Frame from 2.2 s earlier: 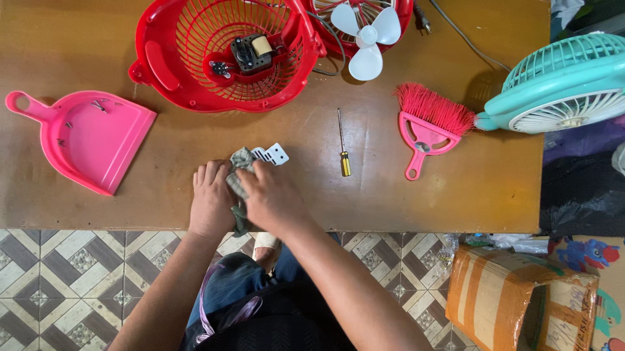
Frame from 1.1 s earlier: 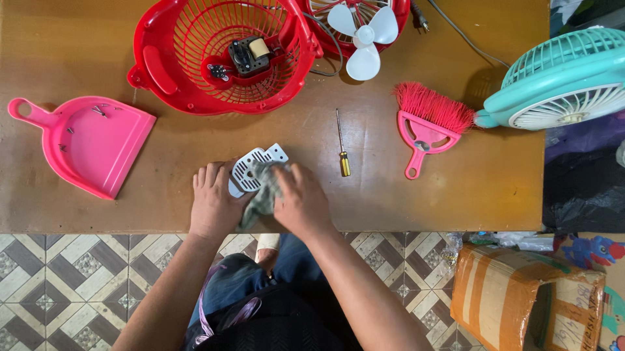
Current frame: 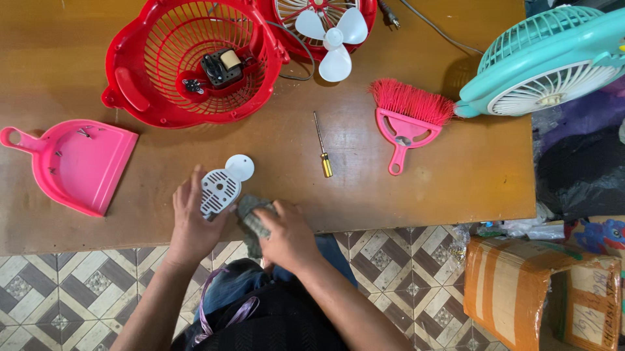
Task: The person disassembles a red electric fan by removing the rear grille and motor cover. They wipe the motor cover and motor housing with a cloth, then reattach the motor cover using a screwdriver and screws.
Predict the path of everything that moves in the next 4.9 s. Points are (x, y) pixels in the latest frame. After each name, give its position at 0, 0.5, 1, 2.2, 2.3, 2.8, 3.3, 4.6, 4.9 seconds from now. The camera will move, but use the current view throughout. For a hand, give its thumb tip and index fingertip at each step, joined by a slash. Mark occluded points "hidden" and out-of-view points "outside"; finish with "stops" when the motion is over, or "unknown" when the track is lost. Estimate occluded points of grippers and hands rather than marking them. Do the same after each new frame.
white slotted motor cover: (221, 188) (212, 179) (209, 187) (212, 188) (214, 188) (215, 188) (213, 187) (223, 177) (229, 179)
gray-green checked cloth: (253, 217) (197, 197) (232, 188) (239, 194) (238, 189) (239, 187) (241, 186) (253, 211) (257, 212)
left hand: (233, 210)/(195, 169) (212, 216)/(190, 175) (226, 207)/(189, 175) (226, 207)/(191, 176) (222, 208)/(190, 177) (224, 209)/(191, 177) (220, 210)/(191, 177) (221, 208)/(182, 161) (227, 206)/(200, 167)
right hand: (262, 232)/(256, 210) (211, 211)/(201, 191) (250, 196)/(235, 170) (255, 196)/(238, 175) (253, 190)/(235, 169) (259, 188)/(247, 162) (256, 194)/(246, 165) (269, 215)/(258, 189) (271, 208)/(263, 183)

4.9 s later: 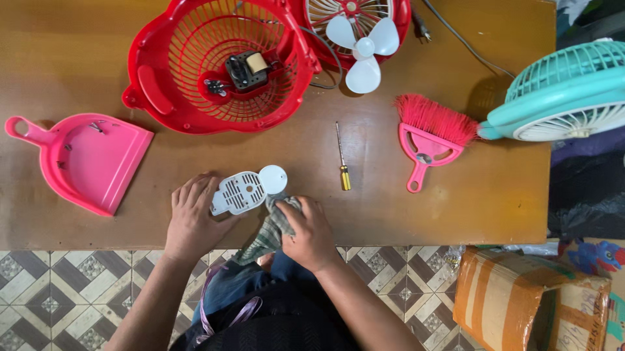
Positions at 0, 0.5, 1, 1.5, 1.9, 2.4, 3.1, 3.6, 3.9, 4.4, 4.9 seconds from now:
white slotted motor cover: (245, 190) (233, 192) (236, 191) (237, 192) (238, 194) (239, 193) (229, 193) (238, 184) (241, 181) (243, 178) (223, 197)
gray-green checked cloth: (272, 227) (255, 191) (259, 192) (261, 201) (276, 188) (259, 202) (295, 205) (217, 201) (217, 210) (222, 197) (234, 187)
left hand: (241, 217)/(216, 176) (234, 218)/(219, 177) (237, 216)/(221, 176) (239, 215)/(220, 176) (238, 217)/(221, 180) (233, 220)/(220, 181) (232, 218)/(216, 180) (224, 216)/(216, 179) (214, 215)/(214, 180) (217, 213)/(215, 177) (232, 215)/(215, 178)
right hand: (286, 223)/(281, 198) (268, 197)/(264, 165) (272, 199)/(266, 169) (275, 215)/(272, 183) (287, 201)/(287, 172) (268, 214)/(262, 186) (247, 210)/(250, 202) (223, 220)/(223, 208) (227, 221)/(220, 211) (232, 213)/(229, 200) (244, 196)/(239, 176)

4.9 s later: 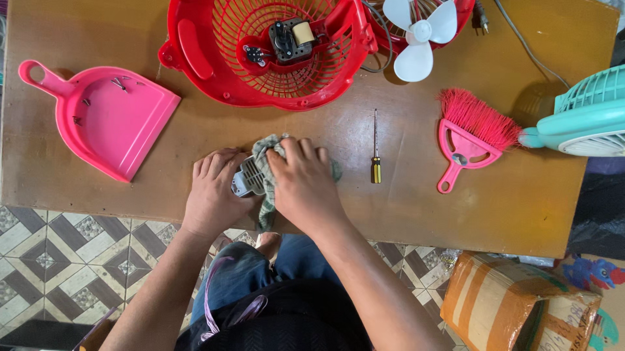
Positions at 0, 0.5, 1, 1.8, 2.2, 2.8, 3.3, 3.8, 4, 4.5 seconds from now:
white slotted motor cover: (253, 175) (255, 173) (272, 165) (267, 170) (309, 209) (411, 120) (406, 117) stops
gray-green checked cloth: (269, 168) (274, 172) (305, 191) (319, 227) (346, 249) (411, 169) (461, 193) (222, 94) (225, 123) (275, 150)
red fan grille housing with motor: (269, 38) (269, 38) (269, 38) (269, 38) (269, 38) (298, 11) (282, 69) (275, 88) (267, 94) (272, 103)
left hand: (260, 195)/(248, 155) (260, 197)/(250, 153) (247, 189)/(247, 156) (265, 194)/(246, 154) (303, 235)/(295, 188) (263, 92)/(284, 109) (239, 136)/(259, 147) (204, 141)/(214, 143) (200, 144)/(210, 152) (198, 142)/(209, 153)
right hand: (279, 179)/(275, 157) (277, 184)/(280, 170) (249, 194)/(253, 186) (329, 220)/(337, 208) (356, 206)/(365, 190) (447, 133)/(435, 132) (479, 155)/(463, 147) (232, 96)/(237, 59) (240, 137)/(223, 114) (307, 168)/(300, 166)

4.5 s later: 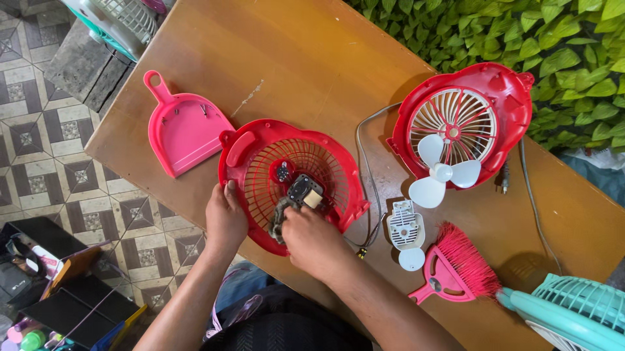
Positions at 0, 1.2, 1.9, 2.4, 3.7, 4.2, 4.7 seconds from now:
gray-green checked cloth: (280, 216) (302, 155) (348, 168) (359, 191) (271, 205) (248, 182) (276, 213)
red fan grille housing with motor: (291, 188) (292, 187) (295, 190) (298, 195) (307, 190) (307, 191) (310, 187)
left hand: (229, 180)/(234, 188) (251, 184)/(238, 182) (252, 184)/(237, 180) (255, 187)/(240, 182) (238, 183)/(251, 183) (234, 184)/(245, 174) (234, 176)/(249, 171)
right hand: (296, 243)/(293, 238) (312, 180)/(311, 168) (316, 180)/(318, 159) (326, 225)/(329, 213) (276, 236)/(280, 215) (247, 210)/(250, 193) (276, 236)/(280, 217)

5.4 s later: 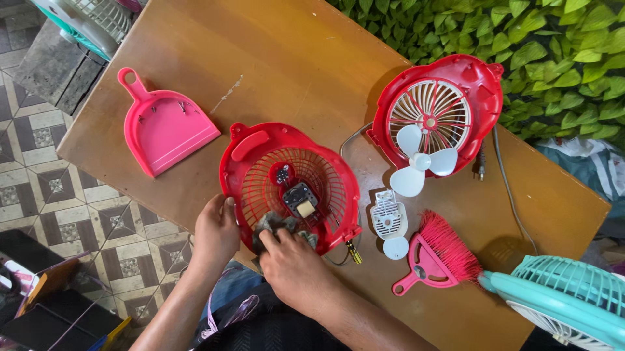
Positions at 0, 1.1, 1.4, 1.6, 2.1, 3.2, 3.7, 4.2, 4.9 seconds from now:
gray-green checked cloth: (277, 229) (340, 187) (310, 137) (343, 154) (282, 174) (337, 170) (334, 202) (282, 230) (261, 216)
left hand: (231, 198)/(237, 203) (259, 221)/(259, 211) (260, 223)/(257, 206) (261, 220)/(261, 215) (270, 230)/(271, 231) (263, 222)/(264, 218) (260, 220)/(261, 217) (257, 222)/(257, 210) (243, 219)/(253, 204)
right hand: (273, 269)/(277, 267) (337, 203)/(347, 175) (295, 147)/(295, 128) (313, 158)/(320, 149) (239, 193)/(245, 189) (346, 186)/(353, 166) (342, 223)/(354, 217) (296, 235)/(301, 222) (266, 237)/(277, 222)

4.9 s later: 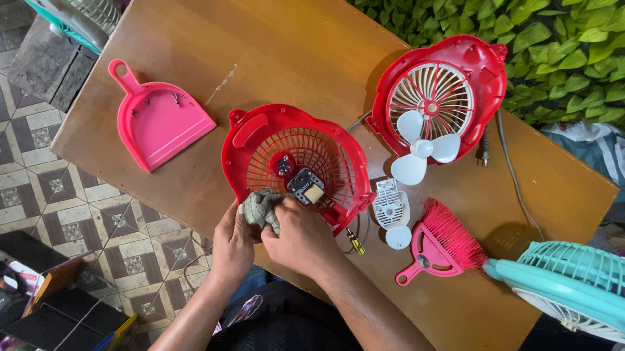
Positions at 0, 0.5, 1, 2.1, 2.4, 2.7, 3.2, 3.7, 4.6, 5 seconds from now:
gray-green checked cloth: (261, 208) (390, 235) (381, 240) (392, 248) (392, 248) (392, 248) (398, 246) (403, 254) (408, 268) (408, 268)
red fan grille housing with motor: (296, 173) (277, 161) (277, 158) (275, 157) (276, 156) (284, 154) (286, 153) (274, 148) (271, 144) (266, 144)
left hand: (243, 211)/(253, 196) (233, 196)/(241, 186) (236, 193)/(245, 184) (232, 197)/(243, 192) (233, 197)/(242, 189) (240, 198)/(248, 189) (240, 187)/(249, 182) (239, 194)/(245, 188) (215, 162)/(228, 153) (226, 181)/(233, 162)
right hand: (266, 228)/(277, 213) (404, 247)/(406, 240) (379, 265)/(400, 249) outside outside outside (377, 266)/(396, 256) (387, 277)/(399, 262) (350, 252)/(363, 246) (362, 251)/(370, 248)

